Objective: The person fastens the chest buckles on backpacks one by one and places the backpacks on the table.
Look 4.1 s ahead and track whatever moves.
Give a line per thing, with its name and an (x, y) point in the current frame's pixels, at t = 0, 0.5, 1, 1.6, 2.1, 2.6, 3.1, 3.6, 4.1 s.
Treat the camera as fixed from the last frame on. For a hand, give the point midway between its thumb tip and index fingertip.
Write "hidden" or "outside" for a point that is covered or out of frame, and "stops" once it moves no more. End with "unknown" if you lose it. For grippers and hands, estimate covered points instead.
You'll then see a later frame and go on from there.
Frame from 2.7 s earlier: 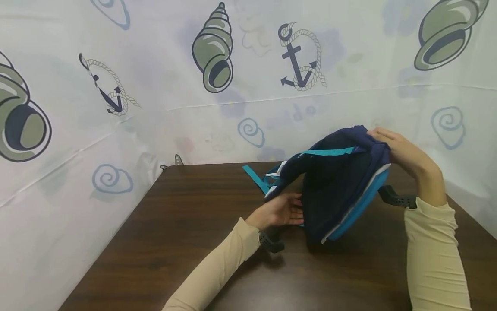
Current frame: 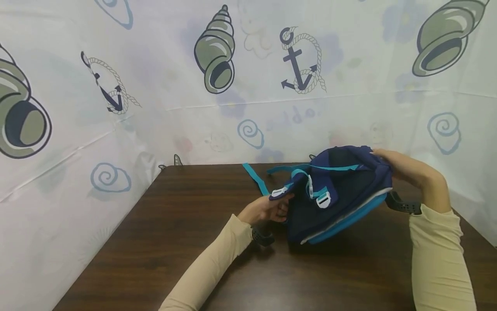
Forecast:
navy and teal backpack: (339, 192) (336, 193) (335, 194) (335, 194) (335, 195) (332, 195) (317, 201) (302, 202) (297, 204)
left hand: (283, 200) (283, 199) (282, 199) (281, 199) (279, 199) (277, 199) (265, 195) (255, 193) (276, 185)
right hand: (358, 153) (352, 151) (353, 154) (354, 157) (353, 160) (355, 167) (352, 185) (334, 201) (328, 187)

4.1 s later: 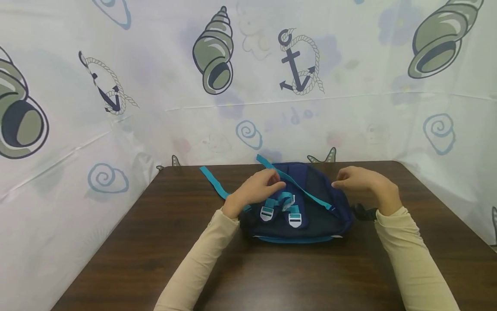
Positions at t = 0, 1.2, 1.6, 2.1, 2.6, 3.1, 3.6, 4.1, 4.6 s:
left hand: (275, 185) (275, 179) (255, 153) (247, 145) (246, 146) (249, 149) (253, 153) (257, 156) (262, 160)
right hand: (326, 187) (290, 183) (302, 165) (306, 160) (309, 158) (309, 159) stops

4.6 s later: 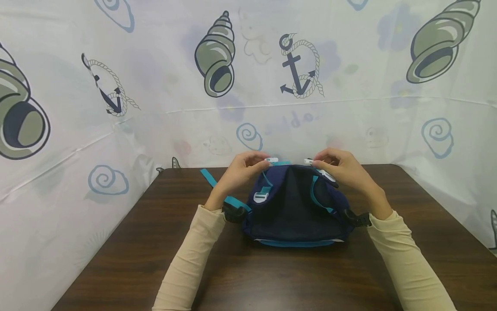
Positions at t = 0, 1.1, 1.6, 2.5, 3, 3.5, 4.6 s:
left hand: (263, 162) (273, 171) (275, 171) (277, 173) (277, 174) stops
right hand: (308, 164) (301, 168) (298, 170) (294, 173) (294, 174) (292, 176) (290, 178)

